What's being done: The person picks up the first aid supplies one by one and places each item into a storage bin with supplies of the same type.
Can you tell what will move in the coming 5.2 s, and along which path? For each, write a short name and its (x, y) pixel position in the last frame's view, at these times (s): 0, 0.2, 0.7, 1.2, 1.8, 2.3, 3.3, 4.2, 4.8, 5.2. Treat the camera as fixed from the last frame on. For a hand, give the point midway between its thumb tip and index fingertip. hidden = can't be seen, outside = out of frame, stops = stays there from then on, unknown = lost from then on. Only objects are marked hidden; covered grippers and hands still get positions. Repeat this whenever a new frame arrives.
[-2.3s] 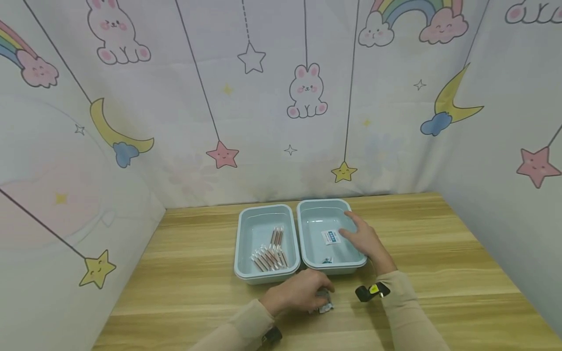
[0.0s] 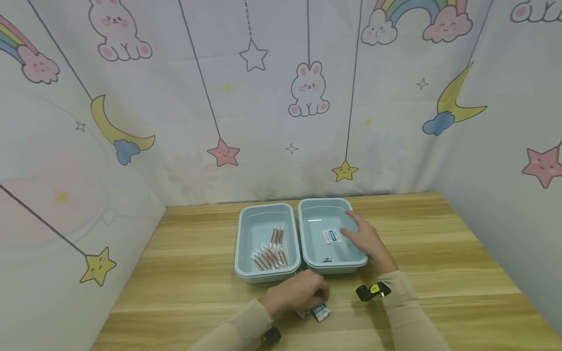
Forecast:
white and blue alcohol wipe packet: (321, 312) (322, 312) (324, 311) (325, 310) (326, 299) (325, 297) (325, 287) (324, 278) stops
left hand: (319, 299) (320, 298) (322, 297) (323, 296) (323, 286) (321, 286) (319, 277) (317, 268) stops

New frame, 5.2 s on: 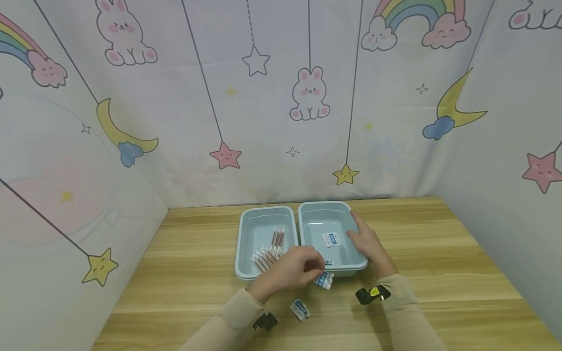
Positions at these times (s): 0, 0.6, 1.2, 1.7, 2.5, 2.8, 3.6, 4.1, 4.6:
white and blue alcohol wipe packet: (325, 280) (324, 277) (323, 269) (323, 265) (322, 262) (323, 262) (321, 258) stops
left hand: (318, 270) (317, 267) (316, 261) (316, 257) (315, 255) (315, 255) (313, 251) (313, 250) (313, 247)

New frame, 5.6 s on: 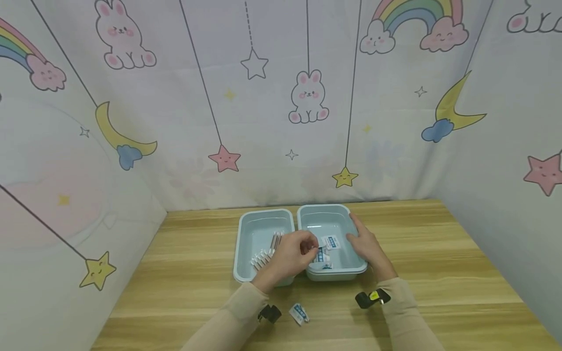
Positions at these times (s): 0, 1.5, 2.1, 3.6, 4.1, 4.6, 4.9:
left hand: (312, 247) (313, 243) (312, 245) (308, 271) (308, 281) (308, 292) (306, 293)

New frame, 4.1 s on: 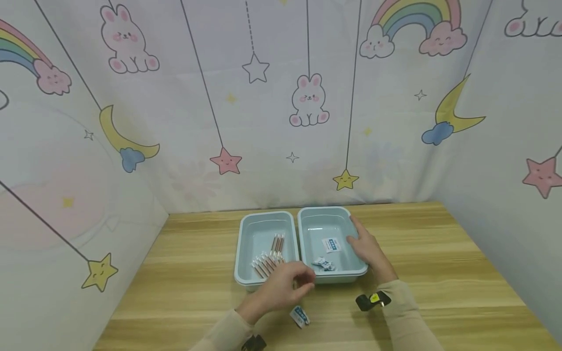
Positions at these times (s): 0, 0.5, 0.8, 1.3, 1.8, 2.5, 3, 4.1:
left hand: (309, 282) (309, 294) (307, 295) (304, 301) (299, 306) (298, 311) (298, 312) (293, 315)

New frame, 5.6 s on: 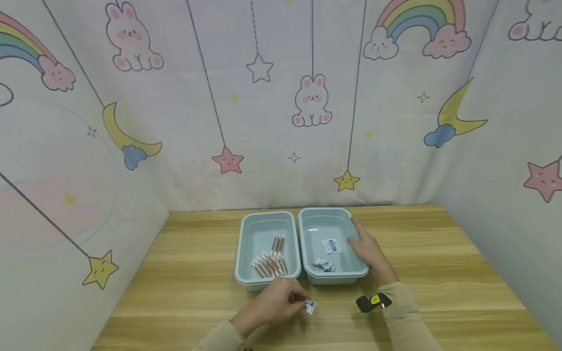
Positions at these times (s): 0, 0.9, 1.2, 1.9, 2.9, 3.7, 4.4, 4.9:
white and blue alcohol wipe packet: (310, 307) (313, 300) (313, 294) (315, 289) (317, 278) (318, 275) (316, 268) (316, 264)
left hand: (301, 300) (306, 294) (305, 290) (308, 284) (310, 273) (311, 271) (308, 265) (307, 261)

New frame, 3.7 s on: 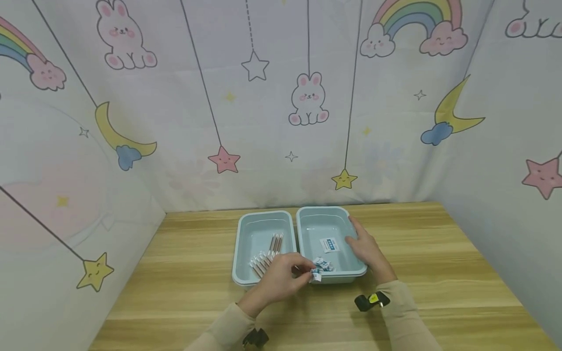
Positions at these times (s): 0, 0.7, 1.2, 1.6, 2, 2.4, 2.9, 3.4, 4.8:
white and blue alcohol wipe packet: (316, 275) (314, 268) (314, 264) (314, 263) (315, 262) (316, 261) (314, 258) stops
left hand: (309, 271) (306, 264) (306, 261) (305, 261) (305, 260) (306, 257) (305, 254) stops

